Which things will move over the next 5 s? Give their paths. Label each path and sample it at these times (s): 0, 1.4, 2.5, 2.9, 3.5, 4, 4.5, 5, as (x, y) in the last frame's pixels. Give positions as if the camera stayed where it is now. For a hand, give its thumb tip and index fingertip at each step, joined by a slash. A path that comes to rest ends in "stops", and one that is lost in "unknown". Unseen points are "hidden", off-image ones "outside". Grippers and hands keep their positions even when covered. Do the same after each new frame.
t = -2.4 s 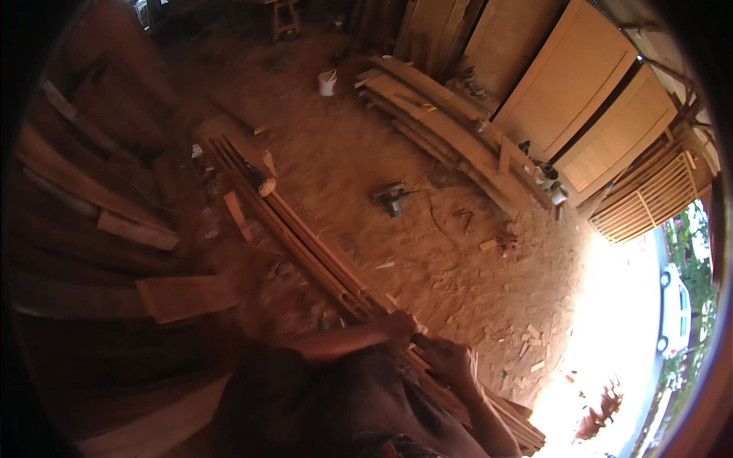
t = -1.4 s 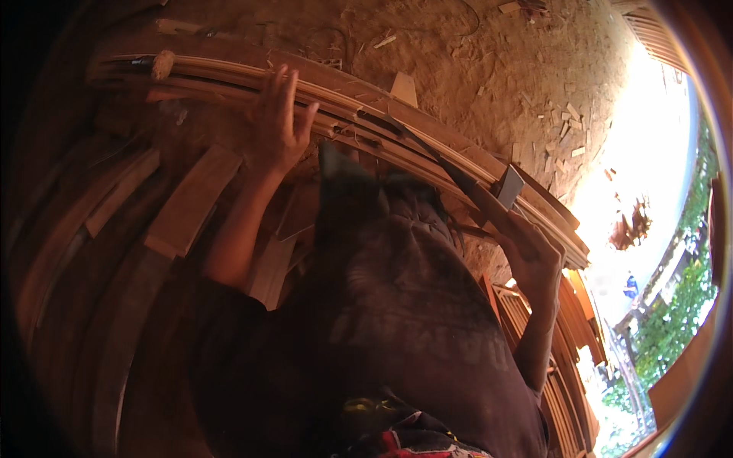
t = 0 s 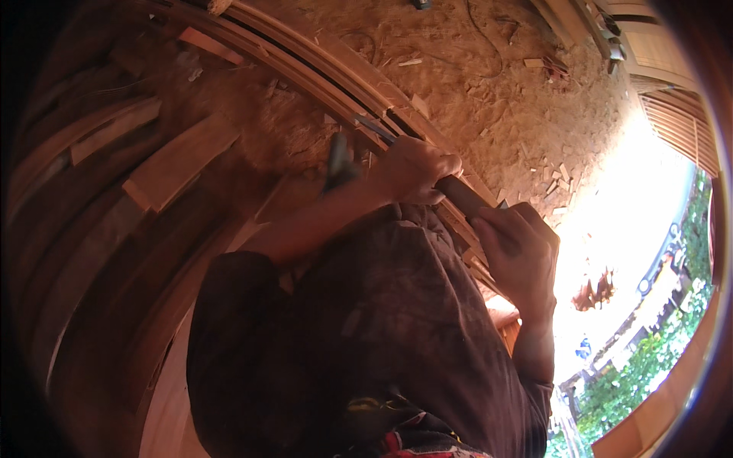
wood chisel with frayed wooden handle: (444, 183) (332, 106) (315, 67) (329, 82) (493, 136) (484, 156) (446, 208) (455, 169)
left hand: (441, 188)/(449, 174) (408, 100)/(404, 88) (337, 45)/(341, 44) (324, 40)/(333, 60) (394, 137)/(380, 120) (312, 111)/(300, 98) (446, 191)/(446, 170) (473, 173)/(470, 171)
right hand: (484, 226)/(490, 213) (266, 102)/(286, 71) (197, 15)/(228, 16) (229, 21)/(253, 28) (581, 53)/(532, 38) (620, 163)/(578, 134) (455, 253)/(444, 223) (459, 203)/(447, 189)

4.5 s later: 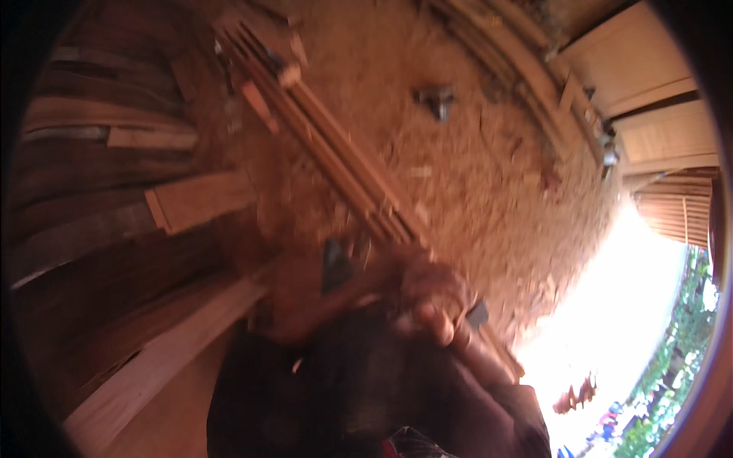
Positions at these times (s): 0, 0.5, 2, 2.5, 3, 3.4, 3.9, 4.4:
wood chisel with frayed wooden handle: (426, 289) (437, 256) (447, 296) (427, 283) (430, 296) (440, 297) (447, 314) (430, 285)
left hand: (429, 280)/(432, 261) (452, 263)/(451, 262) (438, 294)/(447, 282) (427, 286)/(431, 276) (425, 297)/(428, 285) (437, 298)/(444, 288) (453, 330)/(452, 312) (435, 297)/(441, 284)
right hand: (427, 314)/(421, 293) (435, 278)/(428, 269) (469, 308)/(462, 304) (429, 307)/(432, 285) (435, 312)/(439, 295) (447, 326)/(462, 306) (465, 339)/(470, 317) (436, 301)/(453, 274)

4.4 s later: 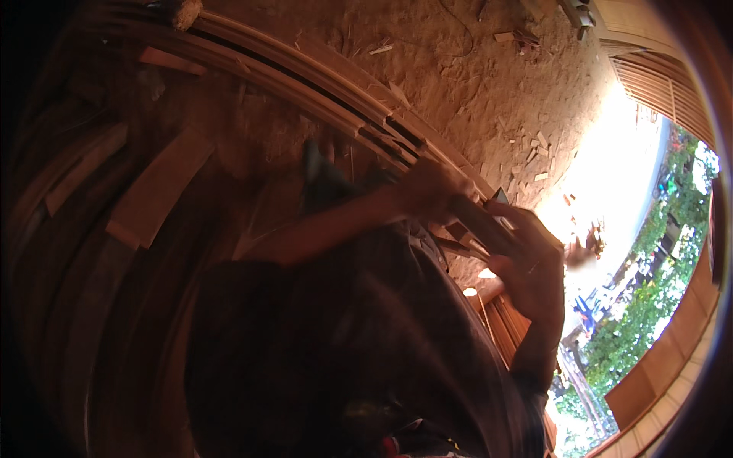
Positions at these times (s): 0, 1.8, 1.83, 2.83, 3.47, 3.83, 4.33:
wood chisel with frayed wooden handle: (460, 206) (358, 143) (355, 146) (385, 113) (375, 112) (439, 136) (422, 147)
short-handled hatchet: (499, 199) (541, 189) (542, 190) (498, 108) (499, 119) (496, 182) (484, 205)
left hand: (460, 206)/(463, 190) (413, 116)/(392, 129) (411, 117)/(389, 131) (414, 106)/(399, 113) (402, 87)/(388, 98) (463, 144)/(464, 127) (453, 145)/(451, 136)
right hand: (491, 250)/(498, 206) (515, 199)/(520, 199) (516, 199)/(520, 199) (501, 176)/(514, 141) (508, 186)/(523, 152) (479, 207)/(484, 197) (476, 229)/(488, 213)

